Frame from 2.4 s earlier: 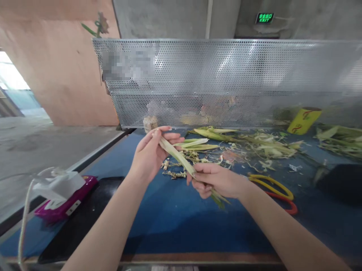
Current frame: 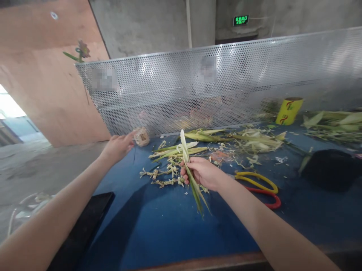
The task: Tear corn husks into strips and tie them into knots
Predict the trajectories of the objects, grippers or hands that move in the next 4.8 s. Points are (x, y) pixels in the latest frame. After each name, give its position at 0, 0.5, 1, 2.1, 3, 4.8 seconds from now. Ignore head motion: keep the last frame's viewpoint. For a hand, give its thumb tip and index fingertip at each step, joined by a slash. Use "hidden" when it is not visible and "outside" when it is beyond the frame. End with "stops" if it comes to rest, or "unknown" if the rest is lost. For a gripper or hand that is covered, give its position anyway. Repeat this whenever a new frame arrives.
pale green corn husk bunch: (190, 173) (189, 172) (186, 174) (183, 168) (186, 161) (188, 161)
left hand: (133, 143)/(134, 130) (130, 146)/(131, 133) (127, 135)/(124, 123) (175, 158)/(178, 140) (180, 170)/(174, 160) (183, 179)/(171, 160)
right hand: (186, 166)/(183, 164) (183, 166)/(182, 166) (182, 168)/(179, 168) (180, 161)/(179, 161) (183, 158)/(180, 159) (173, 173)/(175, 177)

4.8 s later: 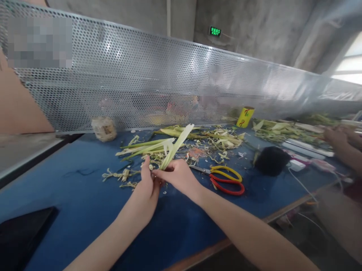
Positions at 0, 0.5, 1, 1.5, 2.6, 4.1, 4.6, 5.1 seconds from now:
pale green corn husk bunch: (169, 159) (166, 165) (169, 165) (169, 162) (170, 161) (170, 155) (157, 154) hidden
left hand: (162, 180)/(147, 158) (160, 169)/(156, 157) (155, 168)/(144, 148) (162, 174)/(155, 157) (156, 176)/(150, 145) (151, 168)/(140, 158) (139, 164)/(124, 153) (148, 165)/(144, 153)
right hand: (151, 173)/(153, 177) (156, 165)/(163, 175) (162, 158)/(162, 168) (163, 158)/(161, 166) (165, 154)/(164, 164) (158, 158)/(155, 168) (154, 177)/(153, 187) (153, 184)/(153, 189)

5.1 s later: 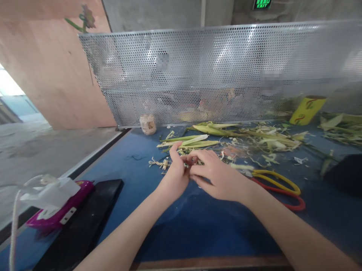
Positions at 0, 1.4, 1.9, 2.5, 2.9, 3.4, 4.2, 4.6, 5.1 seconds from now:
pale green corn husk bunch: hidden (205, 174) (210, 183) (212, 182) (217, 181) (216, 179) (215, 191) (213, 190) (207, 184)
left hand: (187, 156)/(183, 145) (194, 163)/(189, 170) (197, 161)/(179, 152) (201, 171)/(185, 154) (201, 165)/(185, 144) (199, 164)/(195, 155) (198, 165)/(181, 141) (199, 168)/(178, 131) (199, 173)/(177, 128)
right hand: (193, 175)/(192, 179) (198, 159)/(197, 166) (197, 170)/(198, 176) (199, 162)/(199, 164) (200, 159)/(200, 160) (206, 163)/(196, 166) (210, 173)/(203, 174) (206, 166)/(207, 166) (206, 163)/(206, 169)

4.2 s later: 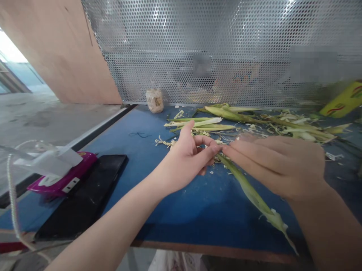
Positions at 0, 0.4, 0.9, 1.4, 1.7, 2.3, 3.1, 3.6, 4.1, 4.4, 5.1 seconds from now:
pale green corn husk bunch: (242, 181) (240, 179) (241, 172) (238, 174) (238, 175) (240, 171) (228, 143) (230, 146) (231, 148) (231, 151) (232, 144)
left hand: (221, 147)/(197, 116) (223, 150)/(199, 98) (227, 156)/(214, 76) (222, 143)/(193, 90) (223, 143)/(193, 97) (218, 138)/(184, 93) (214, 135)/(194, 98) (219, 146)/(201, 94) (220, 150)/(200, 96) (212, 150)/(218, 105) (216, 148)/(208, 94)
right hand: (239, 157)/(225, 158) (230, 148)/(231, 150) (235, 144)/(235, 152) (229, 147)/(230, 154) (226, 149)/(225, 151) (228, 140)/(230, 148) (236, 140)/(240, 145) (232, 146)/(230, 150) (233, 146)/(235, 154) (227, 151)/(224, 154) (233, 142)/(229, 147)

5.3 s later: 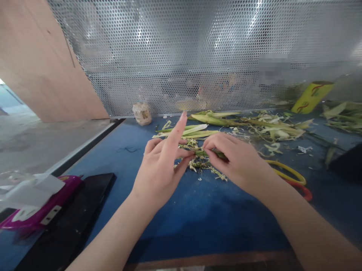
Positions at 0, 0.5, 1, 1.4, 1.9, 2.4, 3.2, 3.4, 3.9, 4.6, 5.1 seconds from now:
pale green corn husk bunch: (208, 154) (212, 156) (205, 150) (206, 152) (209, 150) (208, 151) (197, 164) (196, 164) (197, 165) (222, 164) (213, 157)
left hand: (191, 155)/(188, 116) (193, 151)/(179, 123) (199, 161)/(179, 123) (200, 163)/(199, 120) (198, 166)/(195, 121) (195, 159)/(197, 115) (199, 166)/(202, 144) (199, 167)/(199, 149) (202, 170)/(201, 157) (190, 160)/(190, 159) (208, 168)/(187, 157)
right hand: (210, 151)/(208, 156) (204, 154)/(202, 158) (211, 147)/(207, 151) (210, 149)/(209, 155) (214, 147)/(212, 151) (211, 150)/(213, 156) (206, 160)/(203, 165) (207, 158)/(204, 164) (207, 157)/(203, 163) (207, 140)/(210, 146) (206, 151)/(210, 154)

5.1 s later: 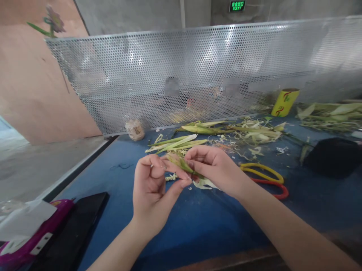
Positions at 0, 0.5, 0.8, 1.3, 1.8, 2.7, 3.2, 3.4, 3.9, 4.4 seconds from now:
pale green corn husk bunch: (189, 169) (188, 172) (188, 172) (190, 173) (192, 192) (204, 195) (200, 187) (201, 188) (203, 192) (203, 184)
left hand: (185, 179)/(165, 172) (179, 165)/(165, 160) (179, 166)/(164, 159) (180, 167)/(165, 164) (183, 177)/(171, 172) (183, 183)/(178, 180) (185, 172)/(178, 164) (186, 173)/(178, 167) (193, 179)/(181, 166) (192, 177)/(181, 158)
right hand: (183, 164)/(186, 166) (186, 163)/(187, 163) (184, 162)/(183, 164) (187, 164)/(185, 166) (180, 184)/(185, 175) (191, 183)/(183, 167) (192, 179)/(190, 174) (191, 183)/(189, 179) (194, 190)/(193, 188) (194, 180)/(192, 180)

